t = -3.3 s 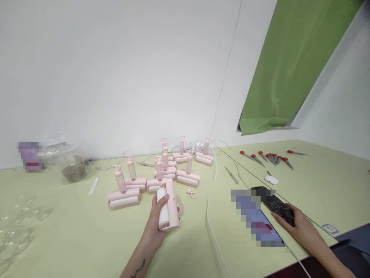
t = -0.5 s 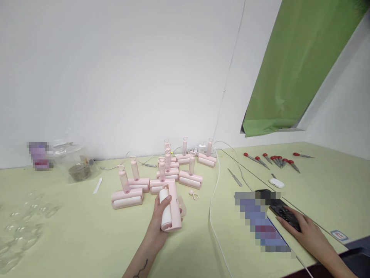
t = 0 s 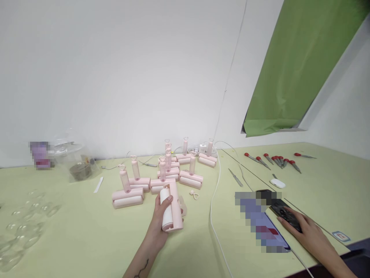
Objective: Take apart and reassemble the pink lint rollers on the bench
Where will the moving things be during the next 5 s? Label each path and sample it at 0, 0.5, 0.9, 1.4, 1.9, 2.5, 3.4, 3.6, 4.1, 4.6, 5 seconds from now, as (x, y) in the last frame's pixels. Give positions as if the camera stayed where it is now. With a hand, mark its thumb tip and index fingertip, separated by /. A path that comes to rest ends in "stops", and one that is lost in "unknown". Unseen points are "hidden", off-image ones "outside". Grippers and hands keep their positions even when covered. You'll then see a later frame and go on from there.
pink lint roller frame: (176, 206) (177, 208) (168, 210) (166, 210) (165, 211) (192, 223) (184, 264) (181, 268) (176, 267) (183, 196) (172, 216)
white lint roll: (166, 208) (168, 210) (161, 218) (160, 218) (159, 218) (181, 219) (180, 248) (178, 252) (171, 255) (181, 205) (170, 224)
translucent roller cover: (183, 208) (183, 208) (183, 208) (183, 208) (183, 208) (183, 208) (183, 208) (183, 208) (183, 208) (171, 214) (170, 228)
round pink roller end cap: (168, 227) (169, 228) hidden hidden hidden (184, 246) (166, 277) outside hidden hidden hidden
left hand: (173, 196)/(167, 191) (173, 198)/(168, 191) (169, 198)/(169, 202) unknown
right hand: (291, 225)/(276, 218) (281, 217)/(285, 207) (279, 215)/(292, 207) (279, 214)/(297, 208) (298, 219)/(297, 213) (190, 198)/(187, 196) (202, 243)/(197, 244) (200, 247)/(196, 249) (189, 257)/(190, 243) (180, 200)/(178, 189) (165, 222)/(162, 215)

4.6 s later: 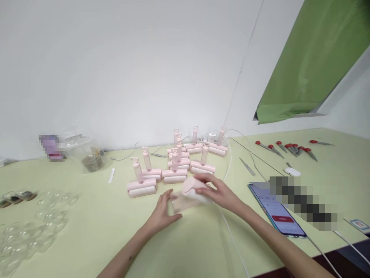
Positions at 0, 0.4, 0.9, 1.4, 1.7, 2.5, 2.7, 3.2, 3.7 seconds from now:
pink lint roller frame: (198, 187) (186, 205) (190, 205) (190, 204) (192, 205) (190, 207) (190, 206) (192, 207) (193, 208)
white lint roll: (197, 196) (185, 212) (191, 214) (190, 213) (192, 213) stops
translucent roller cover: (184, 202) (185, 215) (191, 217) stops
translucent pink roller handle: hidden hidden (212, 149) (206, 148) (207, 182) (191, 200) (190, 198) (190, 195) (193, 192)
left hand: (181, 216)/(172, 189) (181, 222)/(179, 202) (178, 222)/(179, 198) (180, 224)/(179, 202) (182, 223)/(180, 204) (182, 223)/(182, 204) (180, 222)/(180, 204) (180, 221)/(181, 203) (205, 203)/(196, 176)
right hand: (196, 191)/(193, 180) (181, 211)/(176, 204) (214, 150)/(212, 146) (204, 147)/(203, 145) (208, 181)/(204, 177) (199, 198)/(202, 203) (196, 199)/(196, 203) (183, 184)/(185, 186) (204, 183)/(202, 182)

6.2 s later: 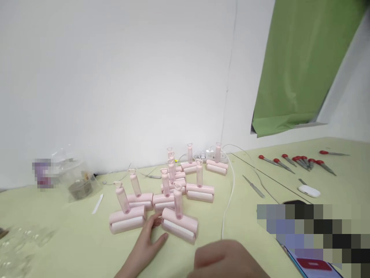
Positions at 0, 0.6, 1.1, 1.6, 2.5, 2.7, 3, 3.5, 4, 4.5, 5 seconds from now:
pink lint roller frame: (180, 220) (180, 219) (180, 219) (176, 227) (179, 233) (179, 235) (176, 232) (183, 243) (162, 239) (168, 266) (172, 243)
white lint roll: (178, 230) (180, 230) (180, 229) (182, 234) (184, 239) (184, 241) (181, 236) (176, 243) (157, 243) (175, 265) (168, 256)
translucent roller cover: (178, 235) (180, 234) (181, 233) (184, 238) (180, 247) (180, 248) (180, 242) hidden hidden hidden (166, 265)
translucent pink roller handle: (179, 204) (178, 203) (179, 202) (178, 207) (188, 209) (189, 212) (181, 209) (190, 224) (192, 249) (161, 225) (165, 213)
pink cap with heart loop: (177, 188) (183, 188) (173, 187) (158, 199) (166, 204) (167, 208) (164, 201) (210, 218) (217, 239) (210, 210) (207, 222)
slim metal pry tool: (254, 186) (254, 186) (254, 186) (248, 182) (203, 201) (207, 208) (203, 203) (202, 208) (208, 239) (201, 208) (224, 216)
left hand: (166, 233)/(163, 215) (164, 228)/(163, 215) (167, 237)/(161, 207) (172, 253)/(167, 219) (179, 259)/(178, 219) (179, 259)/(178, 221) (176, 257)/(175, 220) (191, 262)/(187, 219) (186, 259)/(183, 258) (173, 222)/(168, 235) (172, 218)/(161, 228)

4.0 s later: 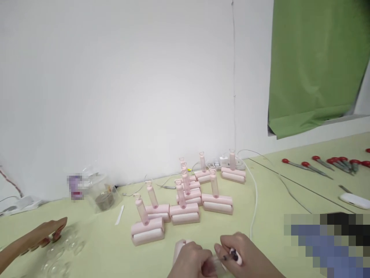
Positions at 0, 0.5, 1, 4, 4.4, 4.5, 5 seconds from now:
pink lint roller frame: (182, 253) outside (190, 258) hidden (174, 245) (185, 243) (187, 227)
white lint roll: (176, 258) outside (189, 272) hidden (164, 252) (174, 249) (179, 236)
translucent roller cover: hidden hidden outside hidden (207, 260) stops
translucent pink roller handle: (213, 266) (179, 239) (182, 226) (256, 253) hidden hidden hidden
pink cap with heart loop: (234, 256) (227, 223) (228, 237) hidden (219, 248) stops
slim metal pry tool: (230, 256) (219, 221) (245, 231) hidden hidden (233, 226) (210, 225)
left hand: (209, 277)/(204, 276) (191, 236)/(187, 249) (189, 232)/(180, 242) unknown
right hand: (216, 244)/(234, 267) (217, 230)/(227, 223) (244, 233)/(260, 237) (221, 256)/(227, 269) (248, 213)/(254, 219) (243, 225)/(239, 224) (215, 232)/(212, 242)

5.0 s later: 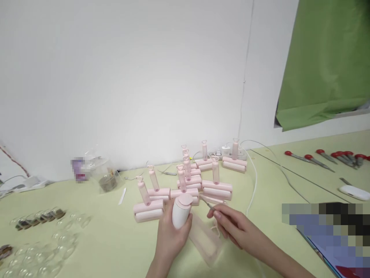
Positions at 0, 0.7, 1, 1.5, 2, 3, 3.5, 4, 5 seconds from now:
pink lint roller frame: (188, 207) (203, 210) (216, 192) (221, 193) (227, 195) (219, 209) stops
white lint roll: (180, 215) (195, 216) (208, 195) (215, 199) (219, 198) (185, 223) (182, 235) (196, 236) hidden
slim metal pry tool: (210, 206) (218, 216) (223, 194) (229, 198) (222, 205) (204, 225) (219, 202) (226, 195) hidden
round pink roller end cap: (185, 200) (199, 199) (210, 182) hidden hidden (204, 244) (204, 244) hidden hidden
left hand: (189, 212)/(185, 201) (201, 218)/(199, 207) (218, 195)/(210, 192) (219, 201)/(216, 193) (222, 200)/(216, 191) (188, 225)/(184, 208) (186, 216)/(180, 201) (196, 212)/(188, 210) unknown
right hand: (215, 213)/(211, 221) (216, 216)/(204, 198) (225, 196)/(217, 181) (230, 200)/(222, 192) (230, 201)/(223, 198) (211, 229)/(213, 239) (223, 206)/(224, 213) (229, 199)/(228, 204) unknown

